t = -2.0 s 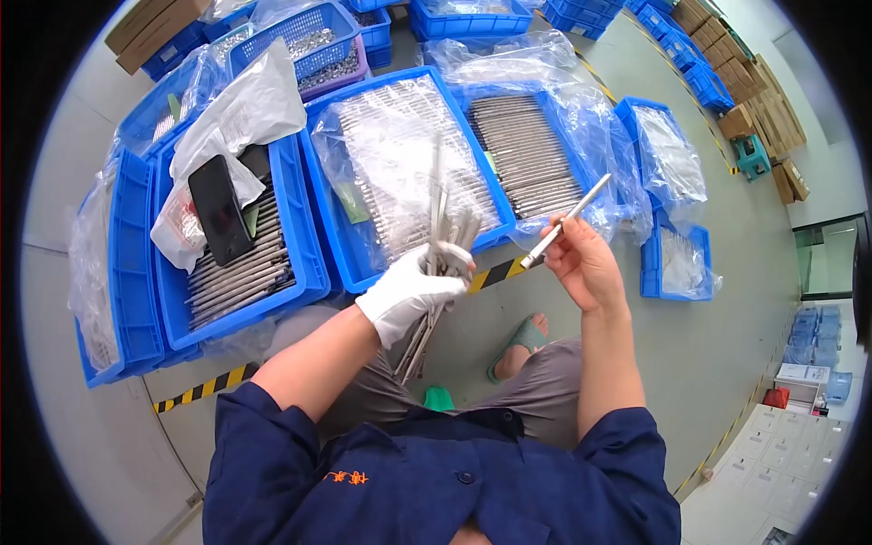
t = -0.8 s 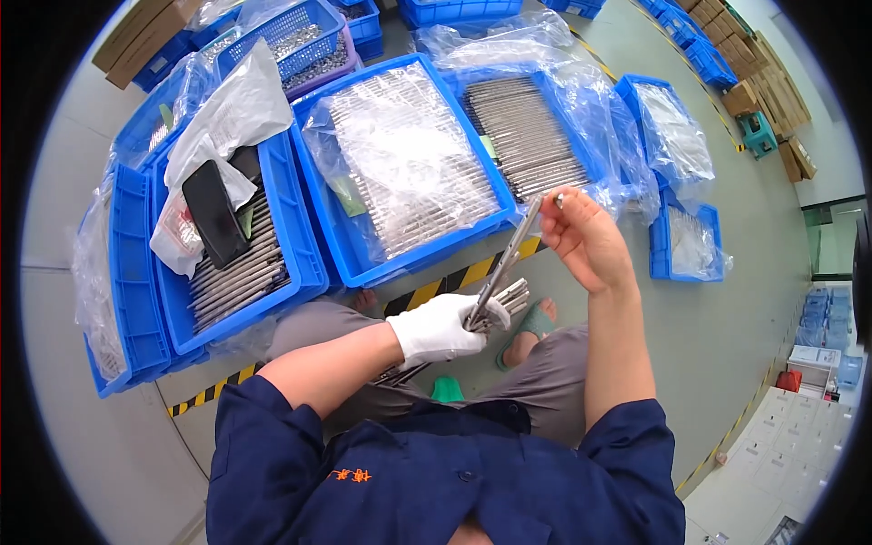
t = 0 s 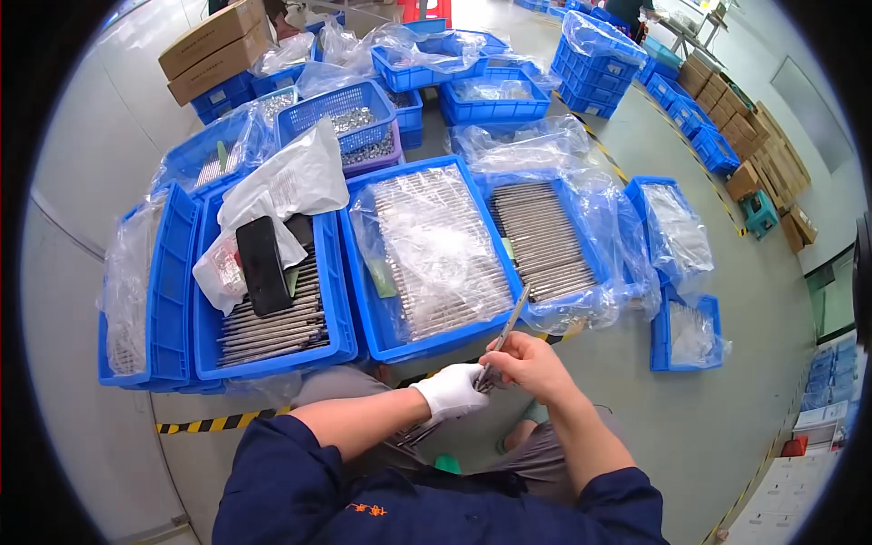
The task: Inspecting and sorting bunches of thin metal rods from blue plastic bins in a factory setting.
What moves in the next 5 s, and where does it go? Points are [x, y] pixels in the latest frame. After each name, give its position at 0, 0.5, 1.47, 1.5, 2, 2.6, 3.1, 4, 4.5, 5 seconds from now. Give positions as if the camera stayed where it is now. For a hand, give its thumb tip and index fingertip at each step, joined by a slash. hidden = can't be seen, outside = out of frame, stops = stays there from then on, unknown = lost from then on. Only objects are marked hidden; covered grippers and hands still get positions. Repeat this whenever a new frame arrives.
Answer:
bunch of thin metal rods: [452, 402] [446, 356] [441, 315] [443, 317] [459, 317] [476, 356] [467, 324] [473, 322] [476, 321] [491, 332]
single metal rod: [503, 337] [547, 329] hidden hidden hidden hidden hidden hidden hidden hidden
left hand: [486, 401]/[495, 387] [482, 344]/[490, 297] [444, 272]/[451, 273] [444, 270]/[451, 272] [469, 311]/[465, 303] [522, 388]/[516, 369] [489, 352]/[486, 348] [491, 345]/[493, 339] [489, 351]/[486, 342] [482, 365]/[484, 340]
right hand: [490, 356]/[488, 353] [562, 312]/[548, 315] [500, 423]/[495, 422] [502, 418]/[498, 416] [506, 346]/[472, 342] [521, 356]/[500, 346] [512, 365]/[500, 366] [531, 316]/[520, 316] [536, 314]/[524, 314] [601, 299]/[588, 298]

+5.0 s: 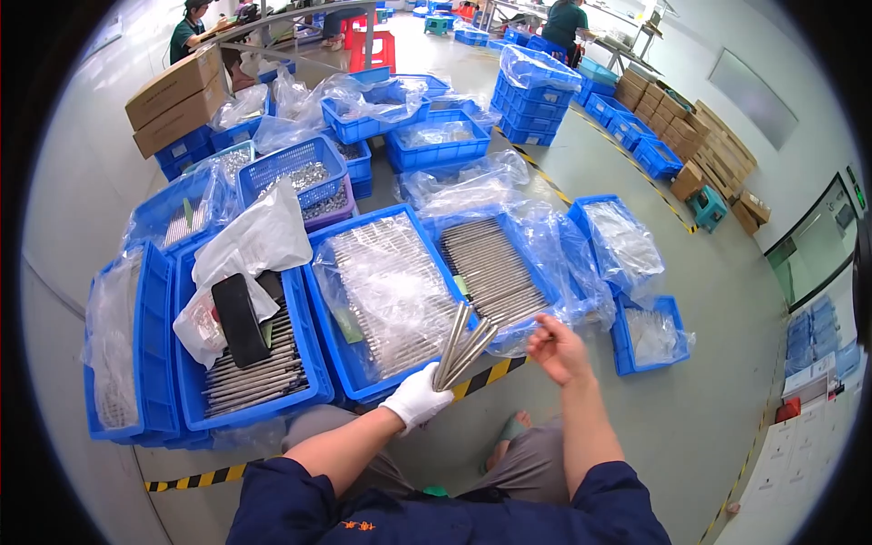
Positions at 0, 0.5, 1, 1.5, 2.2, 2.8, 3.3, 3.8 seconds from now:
bunch of thin metal rods: [452, 362] [460, 372] [436, 359] [431, 357] [430, 356] [432, 354] [422, 358] [415, 387]
left hand: [448, 392]/[448, 370] [450, 396]/[452, 374] [439, 389]/[434, 366] [435, 381]/[431, 362] [435, 380]/[431, 364] [438, 380]/[434, 364] [436, 382]/[429, 376] [426, 413]/[419, 404]
right hand: [549, 318]/[538, 319] [567, 393]/[562, 397] [541, 372]/[521, 374] unknown

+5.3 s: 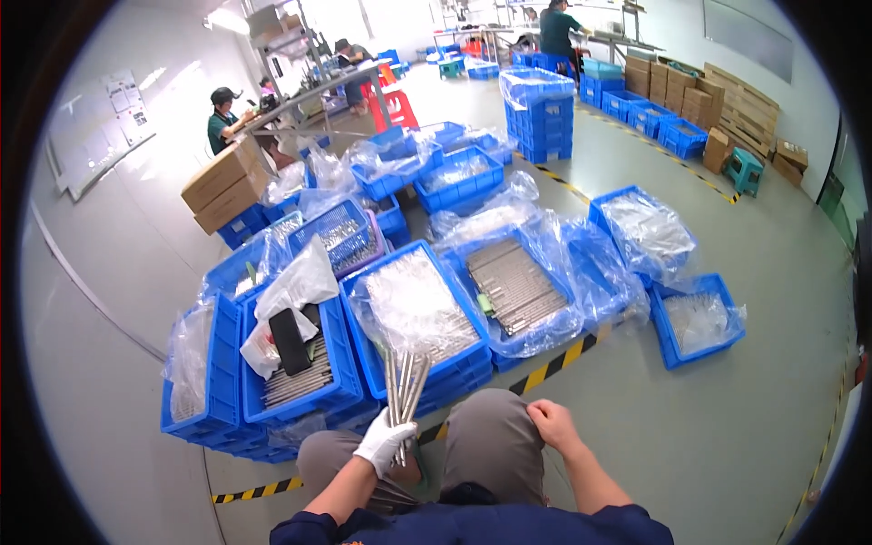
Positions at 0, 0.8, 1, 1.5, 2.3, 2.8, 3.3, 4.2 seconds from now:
bunch of thin metal rods: [403, 405] [369, 436] [355, 436] [303, 423] [278, 423] [280, 420] [247, 397] [296, 345]
left hand: [415, 427]/[409, 416] [359, 447]/[361, 427] [344, 449]/[344, 426] [296, 444]/[288, 420] [276, 444]/[266, 422] [266, 436]/[260, 413] [233, 417]/[224, 392] [279, 365]/[278, 339]
right hand: [531, 408]/[530, 408] [540, 395]/[532, 391] [512, 394]/[509, 389] [446, 379]/[452, 381] [338, 332]/[352, 324] [337, 336]/[350, 325] [333, 338]/[345, 335] [342, 359]/[349, 343]

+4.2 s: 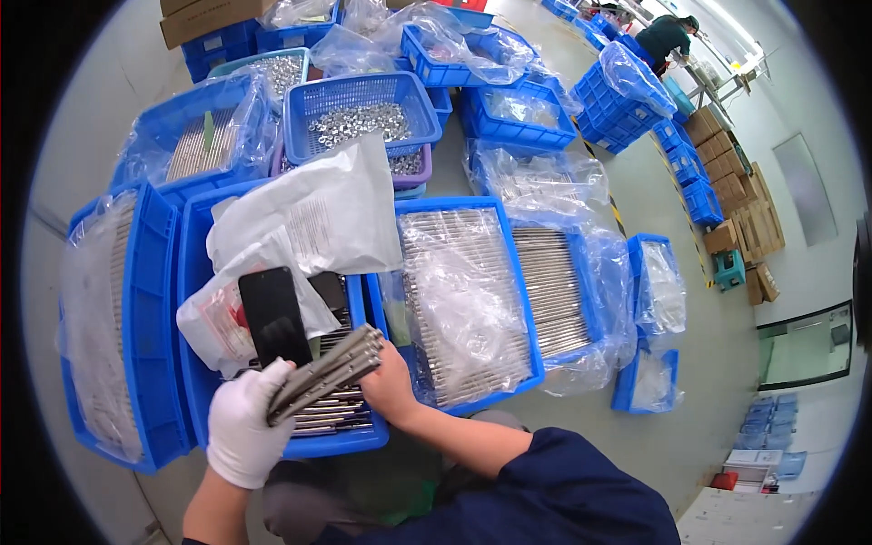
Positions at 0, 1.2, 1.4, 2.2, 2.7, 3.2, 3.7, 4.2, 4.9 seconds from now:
bunch of thin metal rods: [320, 377] hidden hidden [134, 142] [170, 161] [179, 173] [178, 167] [175, 165] [174, 161]
right hand: [356, 355]/[364, 327] outside [473, 544]/[477, 534] outside outside outside outside stops

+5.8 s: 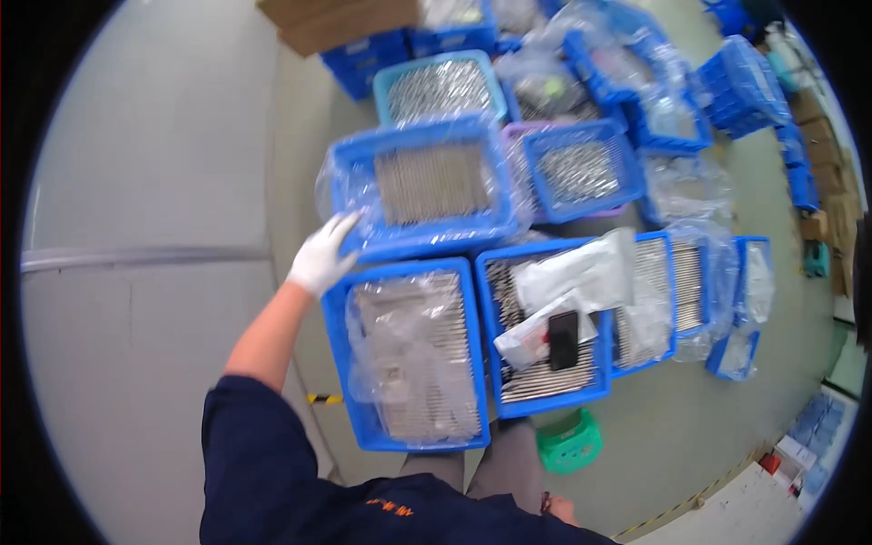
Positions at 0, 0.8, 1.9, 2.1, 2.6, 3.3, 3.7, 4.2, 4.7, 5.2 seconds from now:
left hand: [355, 254]/[357, 216] [375, 441]/[377, 412] [534, 511]/[528, 500] [564, 501]/[556, 492] [543, 459]/[540, 459] [693, 380]/[688, 372] [701, 311]/[697, 296] [698, 325]/[696, 310] [687, 325]/[685, 314] [665, 317]/[664, 300]
right hand: [543, 502]/[541, 506] [505, 489]/[505, 485] outside outside [650, 534]/[644, 531] [678, 385]/[676, 385] [668, 358]/[664, 347] [669, 392]/[669, 386] [664, 407]/[668, 393] [662, 411]/[665, 399]

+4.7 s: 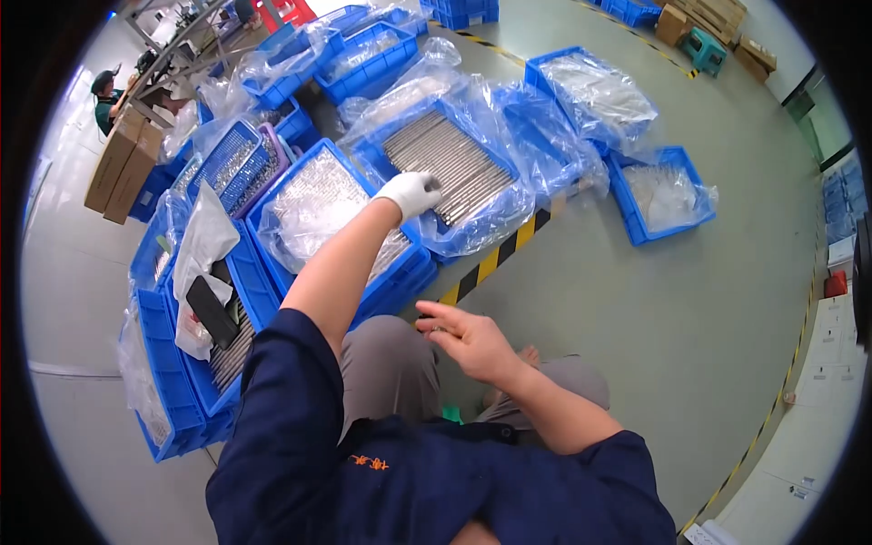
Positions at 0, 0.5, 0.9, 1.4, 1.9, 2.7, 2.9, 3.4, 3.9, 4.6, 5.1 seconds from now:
bunch of thin metal rods: [474, 196] [474, 196] [474, 196] [488, 195] [483, 199] [485, 192] [481, 191] [484, 190] [481, 192] [462, 165] [382, 227]
left hand: [439, 195]/[435, 189] [466, 222]/[456, 206] [474, 228]/[457, 200] [476, 227]/[465, 216] [476, 233]/[466, 230] [472, 223]/[468, 218] [470, 220]/[466, 211] [472, 221]/[462, 210] [464, 216]/[457, 211] [444, 197]/[435, 191] [378, 259]/[367, 246]
right hand: [436, 335]/[423, 308] [461, 346]/[448, 322] [463, 342]/[449, 322] [469, 337]/[457, 319] [464, 341]/[454, 326] [461, 342]/[452, 330] [457, 342]/[449, 328] [454, 343]/[445, 330] [455, 346]/[445, 331] [491, 331]/[476, 327] outside

